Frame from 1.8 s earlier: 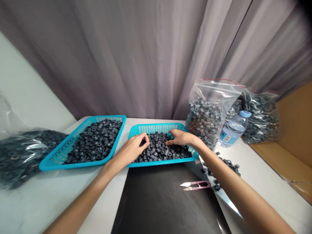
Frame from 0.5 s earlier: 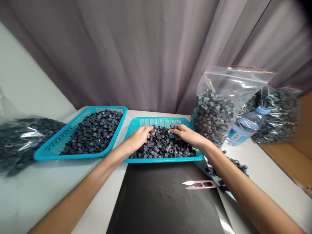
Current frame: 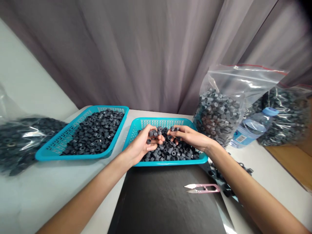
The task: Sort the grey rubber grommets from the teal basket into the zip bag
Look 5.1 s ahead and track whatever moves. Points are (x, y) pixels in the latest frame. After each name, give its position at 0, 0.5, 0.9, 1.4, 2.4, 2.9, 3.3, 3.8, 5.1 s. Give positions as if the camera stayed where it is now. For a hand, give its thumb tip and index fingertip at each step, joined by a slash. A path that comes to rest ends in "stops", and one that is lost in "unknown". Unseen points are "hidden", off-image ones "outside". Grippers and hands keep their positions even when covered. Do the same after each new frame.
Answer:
handful of grey rubber grommets: (155, 135) (155, 136) (158, 139) (161, 141) (159, 142) (160, 143) (160, 141) (158, 147) hidden
left hand: (157, 127)/(160, 137) (158, 128)/(170, 131) (161, 132)/(171, 138) (161, 131)/(169, 132) (161, 134)/(166, 136) (161, 133)/(166, 133) (163, 134)/(168, 136) (163, 136)/(160, 144) (212, 21)/(209, 38)
right hand: (169, 132)/(169, 135) (172, 125)/(170, 131) (176, 117)/(171, 129) (161, 135)/(157, 139) (160, 132)/(164, 141) (163, 134)/(154, 136) (167, 127)/(164, 130) (152, 159)/(148, 162) (176, 119)/(174, 124)

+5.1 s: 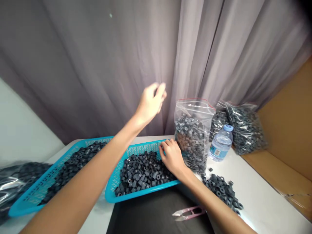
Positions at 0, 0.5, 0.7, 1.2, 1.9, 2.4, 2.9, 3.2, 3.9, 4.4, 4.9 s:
left hand: (166, 88)/(166, 98) (203, 100)/(198, 106) (204, 95)/(199, 104) (142, 164)/(140, 160) (146, 160)/(144, 159) (145, 163)/(143, 161) (149, 162)/(147, 161) (168, 155)/(174, 148) (166, 157)/(167, 151) (163, 156)/(163, 153) (159, 150)/(163, 157)
right hand: (161, 146)/(161, 150) (163, 143)/(162, 147) (164, 143)/(161, 148) (166, 145)/(162, 148) (167, 145)/(170, 140) (174, 147)/(181, 153) (176, 149)/(186, 156) (164, 162)/(165, 166) (165, 163)/(174, 167) (170, 155)/(168, 146) (165, 155)/(163, 155)

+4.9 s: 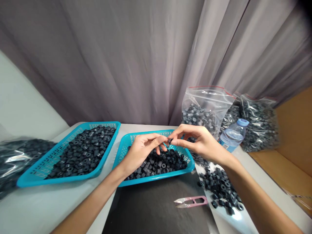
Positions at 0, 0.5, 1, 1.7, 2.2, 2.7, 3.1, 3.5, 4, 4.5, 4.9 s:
left hand: (166, 137)/(169, 144) (167, 137)/(173, 143) (172, 144)/(172, 145) (175, 145)/(169, 148) (165, 149)/(165, 148) (170, 143)/(171, 146) (168, 150)/(171, 151) (165, 155)/(170, 148) (168, 155)/(167, 148) (163, 154)/(167, 153) (161, 148)/(170, 151)
right hand: (173, 142)/(170, 142) (174, 142)/(171, 139) (175, 141)/(169, 140) (174, 140)/(168, 140) (208, 168)/(210, 175) (204, 173)/(205, 170) (180, 159)/(179, 156) (177, 158)/(175, 161) (173, 152)/(175, 155) (166, 147)/(168, 149) (165, 149)/(165, 149)

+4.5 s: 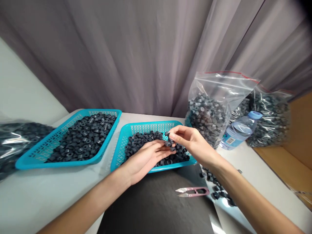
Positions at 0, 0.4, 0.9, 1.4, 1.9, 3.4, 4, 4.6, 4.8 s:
handful of grey rubber grommets: (170, 143) (169, 146) (163, 151) (164, 151) (163, 149) (165, 151) (162, 147) (163, 154) (162, 156)
left hand: (164, 143)/(169, 142) (163, 137)/(172, 140) (162, 139)/(171, 139) (163, 141)/(168, 141) (163, 137)/(171, 139) (167, 145)/(174, 146) (162, 144)/(166, 143) (160, 146)/(162, 146) (159, 144)/(162, 146)
right hand: (169, 135)/(170, 138) (168, 137)/(167, 138) (163, 147)/(159, 144) (166, 141)/(161, 140) (168, 139)/(162, 137) (171, 157)/(172, 152) (165, 161)/(161, 161) (157, 160)/(156, 159) (156, 161)/(156, 162)

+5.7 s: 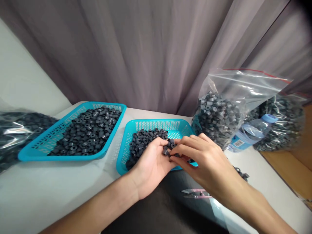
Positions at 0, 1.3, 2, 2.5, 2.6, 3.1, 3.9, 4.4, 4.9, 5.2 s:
handful of grey rubber grommets: (170, 149) (182, 67) hidden hidden hidden hidden hidden hidden hidden hidden
left hand: (169, 143)/(176, 145) (185, 63)/(196, 63) unknown
right hand: (173, 156)/(172, 157) (173, 138)/(175, 141) (175, 136)/(176, 139) (177, 136)/(178, 140) (177, 136)/(178, 139) (173, 145)/(173, 146) (179, 139)/(180, 141) (179, 145)/(173, 137) (179, 149)/(174, 140) (178, 151)/(172, 140)

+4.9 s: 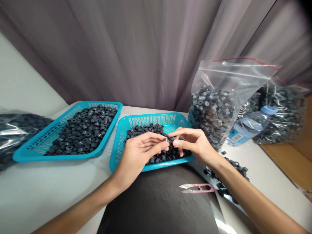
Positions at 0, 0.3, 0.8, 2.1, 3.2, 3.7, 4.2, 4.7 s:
left hand: (169, 144)/(167, 140) (168, 140)/(165, 137) (170, 141)/(163, 135) (171, 140)/(166, 137) (167, 136)/(167, 138) (169, 139)/(169, 135) (172, 142)/(170, 138) (170, 141)/(173, 137)
right hand: (174, 145)/(169, 136) (173, 147)/(167, 137) (172, 145)/(172, 138) (171, 147)/(172, 142) (171, 144)/(169, 139) (173, 138)/(174, 140) (175, 140)/(178, 144) (176, 141)/(174, 136)

